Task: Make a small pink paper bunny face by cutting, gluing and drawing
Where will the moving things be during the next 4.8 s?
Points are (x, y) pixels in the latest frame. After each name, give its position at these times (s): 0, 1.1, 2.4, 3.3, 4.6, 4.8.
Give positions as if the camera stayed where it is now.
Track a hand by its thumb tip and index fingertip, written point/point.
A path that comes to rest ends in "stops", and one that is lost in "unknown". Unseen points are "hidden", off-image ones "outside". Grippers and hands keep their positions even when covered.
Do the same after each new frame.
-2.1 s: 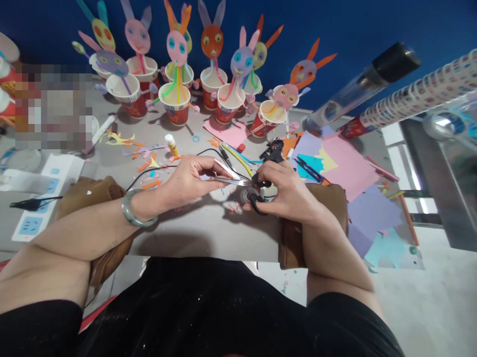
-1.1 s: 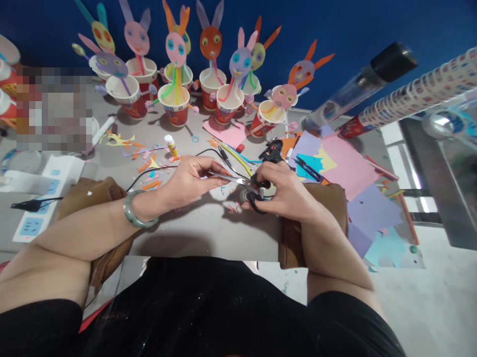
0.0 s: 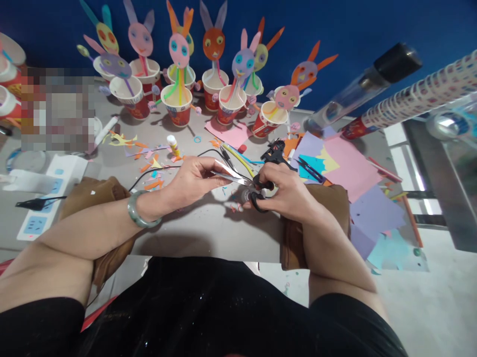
black-handled scissors: (245, 182) (264, 180) (248, 170) (248, 171) (245, 181) (245, 181)
tiny orange paper piece: hidden (232, 174) (236, 182) (237, 183) hidden hidden
left hand: (234, 182)/(233, 178) (234, 174)/(229, 177) (238, 181)/(231, 188) (238, 183)/(231, 187) (228, 179)/(228, 176) (229, 177)/(228, 176)
right hand: (244, 199)/(266, 189) (247, 194)/(269, 181) (232, 187)/(243, 188) (235, 185)/(250, 187) (241, 199)/(261, 187) (241, 198)/(262, 188)

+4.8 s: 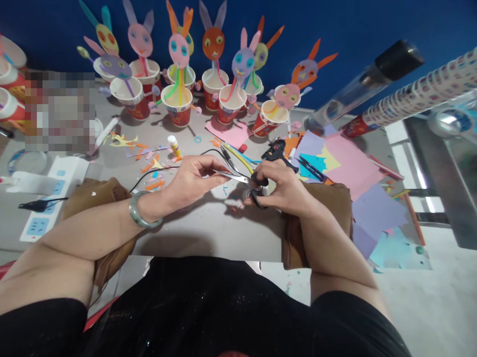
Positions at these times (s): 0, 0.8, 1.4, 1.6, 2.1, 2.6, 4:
black-handled scissors: (247, 180) (219, 218) (208, 229) stops
tiny orange paper piece: hidden (216, 148) (218, 159) (222, 165) (229, 169) hidden hidden
yellow glue stick: (174, 147) (174, 147) (174, 147) (174, 147) (174, 147) (174, 147) (222, 167)
left hand: (230, 177)/(229, 176) (215, 148)/(214, 150) (218, 158)/(218, 163) (221, 162)/(221, 168) (227, 171)/(225, 174) (209, 221)/(206, 228) (194, 196)/(201, 202)
right hand: (243, 198)/(264, 187) (232, 221)/(235, 214) (217, 197)/(224, 184) (215, 172)/(227, 164) (221, 170)/(231, 173) (261, 153)/(264, 150) (216, 171)/(219, 168)

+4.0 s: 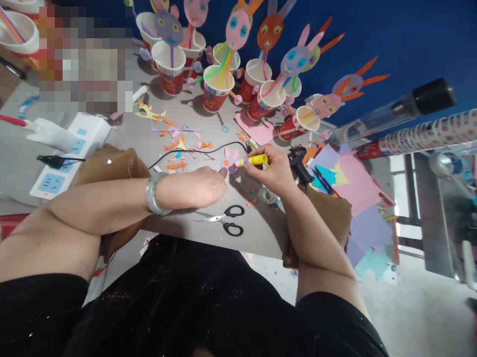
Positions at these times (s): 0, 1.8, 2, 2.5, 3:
yellow glue stick: (254, 161) (241, 165) (255, 156) (242, 164) (236, 166)
left hand: (221, 184)/(222, 191) (208, 182)/(216, 180) (206, 182)/(217, 179) (209, 182)/(218, 184) unknown
right hand: (244, 163)/(247, 161) (234, 169)/(238, 170) (245, 161)/(247, 161) (235, 168)/(238, 169) (227, 170)/(228, 169)

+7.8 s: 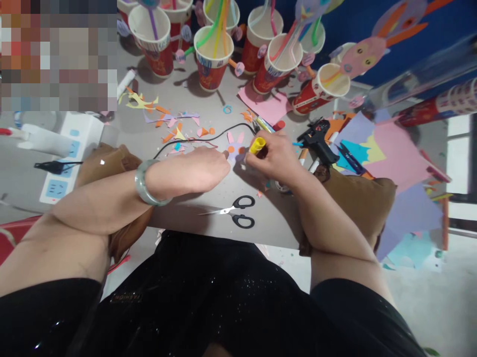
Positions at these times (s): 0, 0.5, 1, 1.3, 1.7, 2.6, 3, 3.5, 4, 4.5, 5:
tiny orange paper piece: hidden hidden hidden hidden hidden (250, 156) (254, 134) (253, 128) (243, 158) (239, 156) (237, 158)
yellow glue stick: (256, 147) (250, 149) (245, 143) (238, 115) (221, 108) (226, 102) (225, 104) stops
left hand: (209, 168)/(213, 174) (209, 169)/(214, 176) (211, 169)/(212, 178) (205, 174)/(210, 178) (212, 168)/(218, 172) (243, 149)/(246, 152) (247, 132)/(248, 137) (248, 131)/(248, 136) (216, 150)/(217, 155) (211, 174)/(218, 173) (220, 175)/(232, 163)
right hand: (244, 151)/(251, 153) (237, 154)/(245, 156) (250, 151)/(246, 136) (230, 121)/(232, 111) (212, 113)/(226, 100) (216, 119)/(222, 102) (254, 108)/(256, 106) (250, 132)/(255, 136) (240, 159)/(247, 163) (234, 158)/(246, 159) (234, 159)/(244, 160)

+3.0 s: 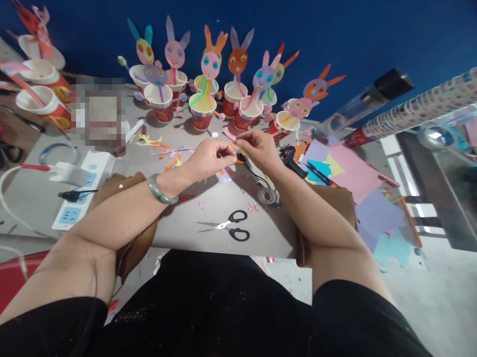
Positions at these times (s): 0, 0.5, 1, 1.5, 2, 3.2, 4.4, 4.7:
tiny orange paper piece: (238, 160) (237, 155) (232, 179) (229, 178) (228, 179) (237, 174) (230, 179) (230, 180)
left hand: (233, 159)/(234, 162) (233, 158)/(234, 161) (210, 173)/(212, 178) (207, 193)/(213, 192) (215, 194)/(224, 184) (214, 194)/(224, 179) (214, 185)/(217, 187) (213, 184)/(218, 185)
right hand: (236, 142)/(237, 141) (235, 159)/(240, 161) (230, 180)/(236, 182) (225, 179)/(236, 180) (226, 180)/(234, 181) (240, 176)/(239, 178) (234, 180)/(232, 180) (235, 180)/(232, 181)

